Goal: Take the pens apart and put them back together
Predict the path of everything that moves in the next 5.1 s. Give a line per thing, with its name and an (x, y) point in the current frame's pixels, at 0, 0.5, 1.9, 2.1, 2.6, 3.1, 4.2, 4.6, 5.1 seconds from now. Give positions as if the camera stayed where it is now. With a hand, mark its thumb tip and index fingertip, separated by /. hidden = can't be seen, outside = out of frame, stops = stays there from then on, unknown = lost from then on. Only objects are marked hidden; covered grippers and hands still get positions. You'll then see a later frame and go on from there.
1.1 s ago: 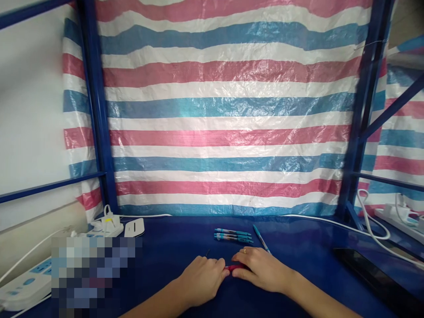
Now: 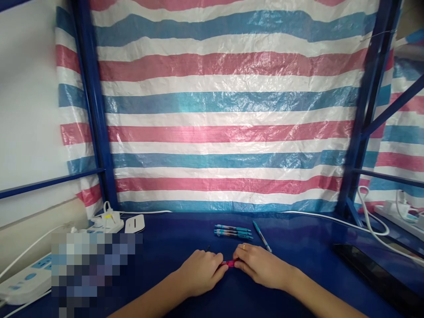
pink pen body with refill: (227, 263) (227, 266) (226, 267) (227, 263) (227, 263) (225, 258) (229, 272) (233, 277) (228, 274)
pink pen grip section: (233, 263) (236, 266) (234, 267) (239, 262) (240, 262) (243, 257) (244, 250) (241, 256) (238, 264)
left hand: (225, 266)/(217, 270) (226, 268)/(218, 272) (226, 271)/(218, 273) (226, 269)/(217, 272) (223, 265)/(214, 273) (217, 264)/(214, 269) (219, 276)/(216, 280) (226, 279)/(218, 283) (221, 276)/(217, 278)
right hand: (237, 266)/(234, 265) (237, 276)/(233, 264) (237, 270)/(237, 270) (244, 268)/(239, 266) (247, 262)/(241, 267) (239, 266)/(243, 264) (250, 256)/(242, 255) (248, 259)/(243, 261) (239, 265)/(236, 272)

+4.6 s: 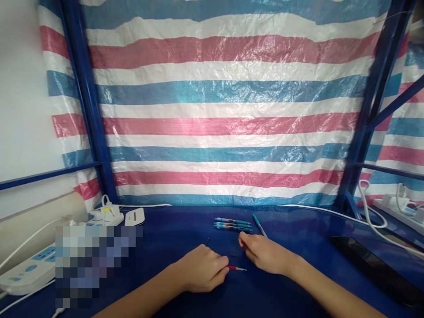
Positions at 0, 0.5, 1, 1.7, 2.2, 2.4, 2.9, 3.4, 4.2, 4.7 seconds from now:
pink pen body with refill: (232, 268) (227, 264) (228, 265) (204, 233) (204, 232) (205, 234) (206, 233) (206, 234) (231, 263) (224, 252)
pink pen grip section: (241, 248) (237, 256) (238, 257) (241, 256) (240, 255) (240, 256) (240, 255) (240, 256) (241, 252) (244, 253)
left hand: (225, 270)/(218, 274) (221, 267)/(216, 269) (224, 269)/(219, 270) (203, 235)/(199, 239) (202, 234)/(200, 238) (203, 236)/(201, 238) (209, 238)/(202, 240) (205, 236)/(202, 239) (223, 258)/(219, 265) (218, 252)/(214, 259)
right hand: (247, 251)/(242, 252) (238, 256)/(235, 263) (239, 261)/(236, 267) (239, 259)/(233, 259) (240, 259)/(234, 260) (240, 259)/(233, 259) (239, 259)/(233, 260) (240, 259)/(233, 259) (247, 256)/(238, 257) (246, 257)/(243, 262)

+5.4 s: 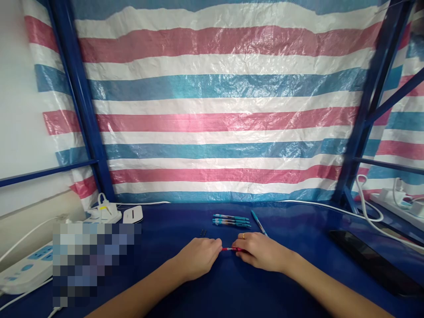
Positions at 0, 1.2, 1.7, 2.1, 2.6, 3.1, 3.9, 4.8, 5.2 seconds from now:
left hand: (219, 250)/(217, 257) (227, 254)/(229, 254) (223, 253)/(226, 253) (224, 254)/(222, 255) stops

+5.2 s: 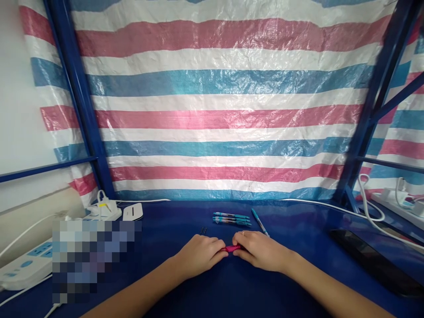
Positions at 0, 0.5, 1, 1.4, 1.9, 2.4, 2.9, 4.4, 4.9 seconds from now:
pink pen body with refill: (228, 249) (228, 249) (228, 250) (227, 249) (228, 250) (228, 250) (228, 247) (229, 240) (226, 235)
pink pen grip section: (234, 248) (234, 249) (234, 250) (233, 249) (232, 250) (232, 250) (233, 247) (239, 237) (232, 224)
left hand: (226, 252)/(219, 254) (227, 252)/(219, 254) (225, 253)/(219, 254) (224, 252)/(218, 255) (224, 252)/(218, 254) (224, 251)/(218, 253) (224, 250)/(219, 252) (226, 243)/(220, 252) (231, 239)/(228, 249)
right hand: (236, 252)/(237, 252) (234, 254)/(240, 255) (233, 253)/(240, 257) (233, 251)/(240, 257) (233, 251)/(242, 258) (233, 250)/(243, 259) (234, 250)/(242, 256) (232, 250)/(237, 251) (230, 253)/(232, 264)

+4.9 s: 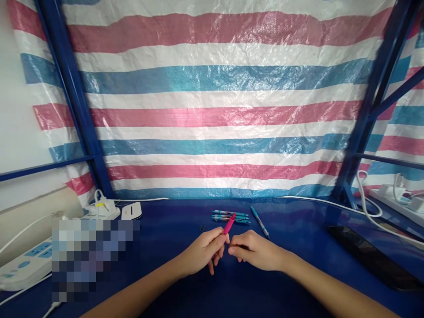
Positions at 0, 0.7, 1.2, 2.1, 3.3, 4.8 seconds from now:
pink pen body with refill: (225, 233) (223, 232) (223, 232) (224, 241) (229, 242) (257, 225)
pink pen grip section: (231, 223) (228, 220) (229, 220) (220, 224) (229, 224) (255, 213)
left hand: (229, 238)/(227, 247) (226, 230)/(229, 242) (227, 232)/(228, 244) (229, 235)/(225, 246) (228, 255)/(231, 253) (222, 257)/(228, 256)
right hand: (228, 252)/(231, 262) (228, 254)/(236, 262) (229, 254)/(237, 261) (228, 282)/(219, 261) (231, 275)/(223, 248) (257, 238)/(252, 229)

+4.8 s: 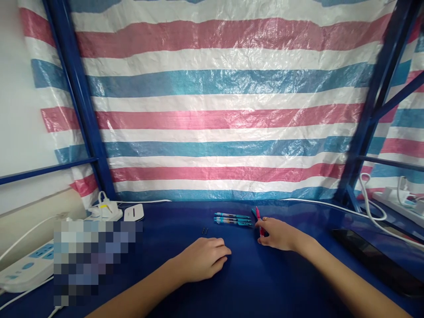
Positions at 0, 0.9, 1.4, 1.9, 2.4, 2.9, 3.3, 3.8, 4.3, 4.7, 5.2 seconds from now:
pink pen body with refill: (260, 227) (256, 221) (257, 222) (255, 222) (256, 222) (255, 220) (255, 219) (255, 213) stops
blue patterned pen: (234, 222) (234, 222) (234, 222) (234, 222) (234, 222) (234, 222) (234, 222) (234, 222) (234, 222) (231, 228) (232, 231)
left hand: (225, 259)/(232, 258) (225, 260)/(231, 260) (225, 259)/(231, 260) (225, 258)/(231, 259) (225, 259)/(231, 260) (226, 259)/(232, 260) (225, 259)/(231, 260) (225, 259)/(231, 260) (225, 259)/(231, 260) (225, 259)/(230, 260) (225, 250)/(231, 251)
right hand: (260, 240)/(255, 231) (261, 231)/(255, 226) (261, 232)/(255, 226) (259, 233)/(255, 229) (258, 232)/(256, 230) (259, 233)/(255, 230) (258, 231)/(255, 232) (257, 231)/(255, 228) (252, 231)/(246, 227) (249, 232)/(244, 230) (250, 231)/(245, 232)

